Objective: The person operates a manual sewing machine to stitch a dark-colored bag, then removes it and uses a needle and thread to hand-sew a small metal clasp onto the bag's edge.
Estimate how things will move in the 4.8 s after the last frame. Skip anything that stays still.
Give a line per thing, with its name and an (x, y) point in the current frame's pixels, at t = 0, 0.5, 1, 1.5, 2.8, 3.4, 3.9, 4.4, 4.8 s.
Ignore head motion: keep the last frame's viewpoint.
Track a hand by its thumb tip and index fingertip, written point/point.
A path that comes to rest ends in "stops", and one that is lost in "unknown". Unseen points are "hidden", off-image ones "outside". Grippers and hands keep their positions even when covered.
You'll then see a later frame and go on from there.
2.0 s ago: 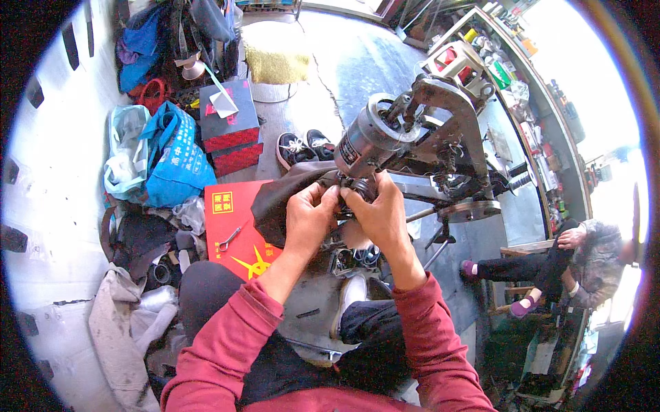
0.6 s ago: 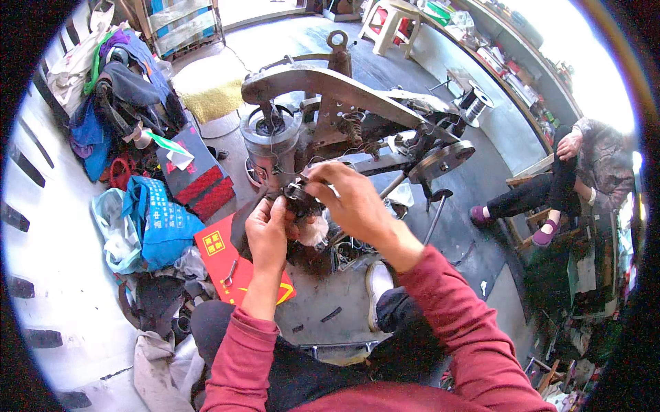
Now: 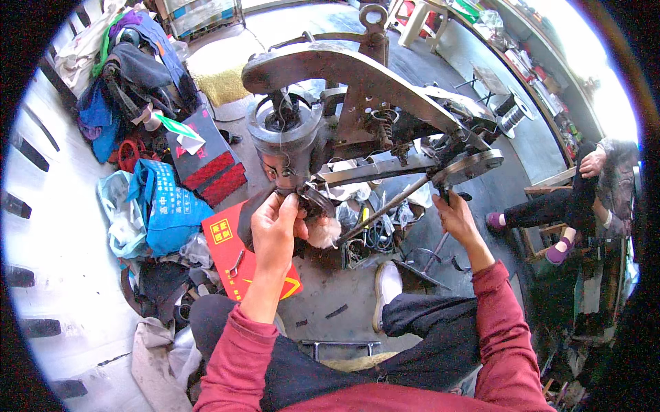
right hand: (435, 195)/(439, 202) (497, 169)/(498, 176) (494, 163)/(495, 169) (433, 193)/(435, 198) (470, 181)/(475, 184) (488, 174)/(491, 178) (489, 166)/(486, 166) (435, 196)/(440, 197) (467, 174)/(467, 177)

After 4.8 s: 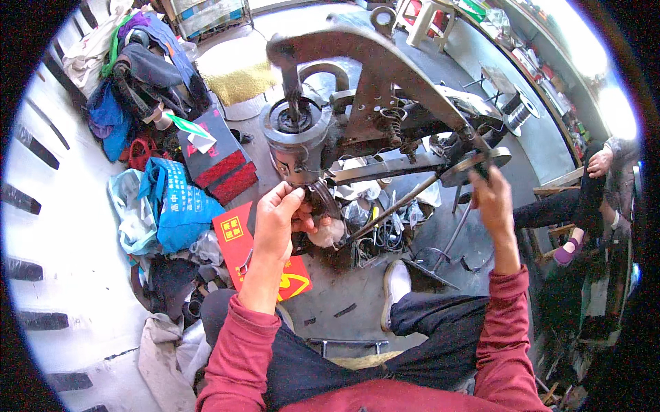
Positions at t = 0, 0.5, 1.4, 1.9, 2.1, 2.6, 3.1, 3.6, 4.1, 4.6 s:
left hand: (299, 189)/(304, 194) (302, 191)/(308, 192) (299, 193)/(287, 144) (302, 191)/(308, 178) (304, 191)/(308, 178) (303, 191)/(307, 176) (303, 191)/(306, 168) (303, 187)/(278, 141) (303, 188)/(277, 146) (286, 184)/(279, 147)
right hand: (475, 173)/(475, 176) (498, 174)/(502, 174) (445, 196)/(450, 186) (475, 176)/(474, 177) (505, 165)/(506, 169) (445, 197)/(446, 195) (490, 182)/(493, 180) (445, 195)/(448, 190) (502, 164)/(503, 169) (449, 198)/(451, 189)

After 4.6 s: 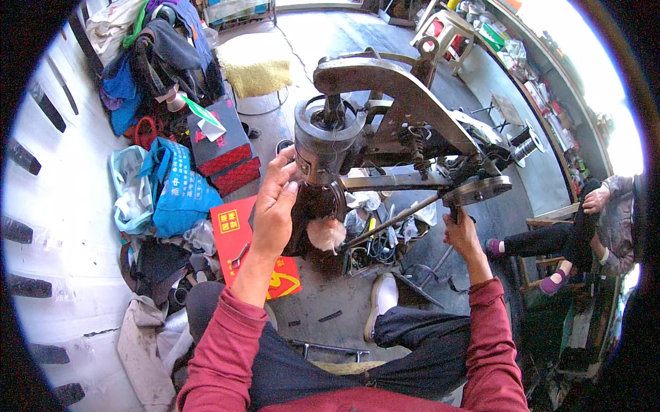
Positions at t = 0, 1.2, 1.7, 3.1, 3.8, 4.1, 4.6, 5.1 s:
dark leather bag with fur pom-pom: (305, 216) (292, 219) (296, 220) (299, 224) (301, 218) stops
left hand: (296, 184)/(294, 146) (269, 168)/(272, 164) (292, 190)/(306, 183) (297, 189)/(312, 180) stops
right hand: (446, 218)/(449, 209) (437, 219)/(445, 210) (439, 215)/(445, 209) (501, 195)/(502, 196) (500, 194)/(502, 197) (443, 217)/(443, 215) (470, 209)/(474, 204) (498, 195)/(501, 197)

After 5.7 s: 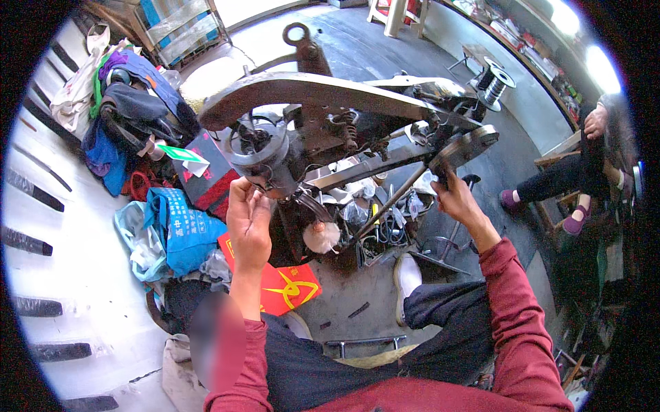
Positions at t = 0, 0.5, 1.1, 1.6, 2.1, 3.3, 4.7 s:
left hand: (266, 196)/(262, 183) (284, 209)/(286, 195) (285, 209)/(286, 194) (285, 210)/(285, 192) (286, 209)/(286, 197) (288, 213)/(289, 194) (279, 223)/(285, 206)
right hand: (433, 182)/(435, 169) (471, 155)/(474, 151) (429, 182)/(430, 180) (478, 159)/(483, 156) (481, 147)/(483, 142) (463, 170)/(467, 167) (435, 181)/(437, 172)

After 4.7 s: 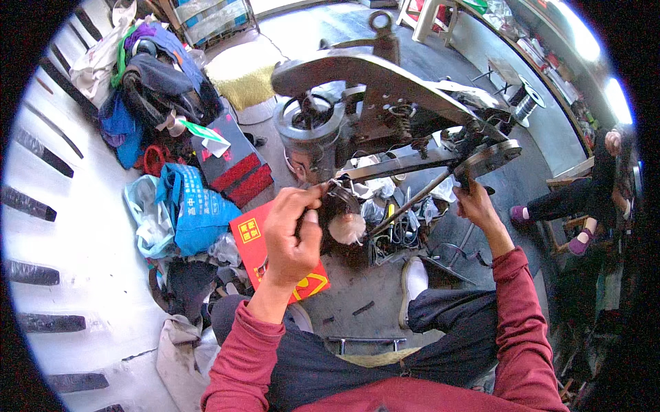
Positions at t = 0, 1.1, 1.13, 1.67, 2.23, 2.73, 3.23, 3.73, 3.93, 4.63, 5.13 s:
dark leather bag with fur pom-pom: (328, 218) (323, 222) (323, 221) (322, 225) (318, 218) (312, 219) (318, 216) stops
left hand: (305, 210)/(314, 193) (315, 188)/(317, 183) (315, 189)/(319, 184) (324, 203)/(315, 187) (308, 197)/(311, 182) (334, 199)/(293, 148) (319, 186)/(298, 164) (318, 198)/(310, 186) (318, 196)/(310, 184) (316, 191)/(307, 191) (315, 190)/(310, 189)
right hand: (454, 188)/(456, 179) (455, 184)/(458, 185) (456, 182)/(460, 183) (502, 168)/(504, 168) (506, 156)/(506, 159) (473, 185)/(475, 180) (455, 190)/(457, 184) (497, 161)/(495, 163) (511, 161)/(511, 160) (509, 159)/(508, 161) (458, 184)/(460, 185)

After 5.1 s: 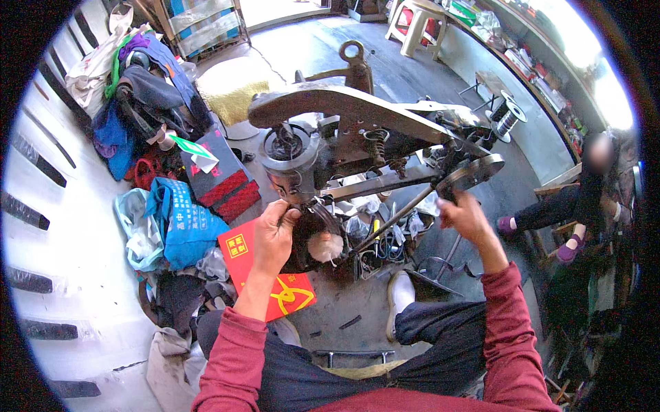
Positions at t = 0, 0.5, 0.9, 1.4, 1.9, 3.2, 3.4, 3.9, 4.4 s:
left hand: (300, 208)/(294, 207) (294, 206)/(297, 208) (272, 183)/(294, 191) (300, 209)/(301, 200) (306, 211)/(306, 199) (298, 208)/(299, 207) (299, 207)/(300, 207) (301, 208)/(303, 204) (302, 208)/(305, 203)
right hand: (442, 199)/(444, 200) (469, 191)/(472, 188) (436, 204)/(440, 202) (443, 196)/(446, 198) (478, 190)/(480, 188) (494, 178)/(495, 174) (470, 195)/(472, 186) (495, 173)/(494, 174) (437, 205)/(439, 201)

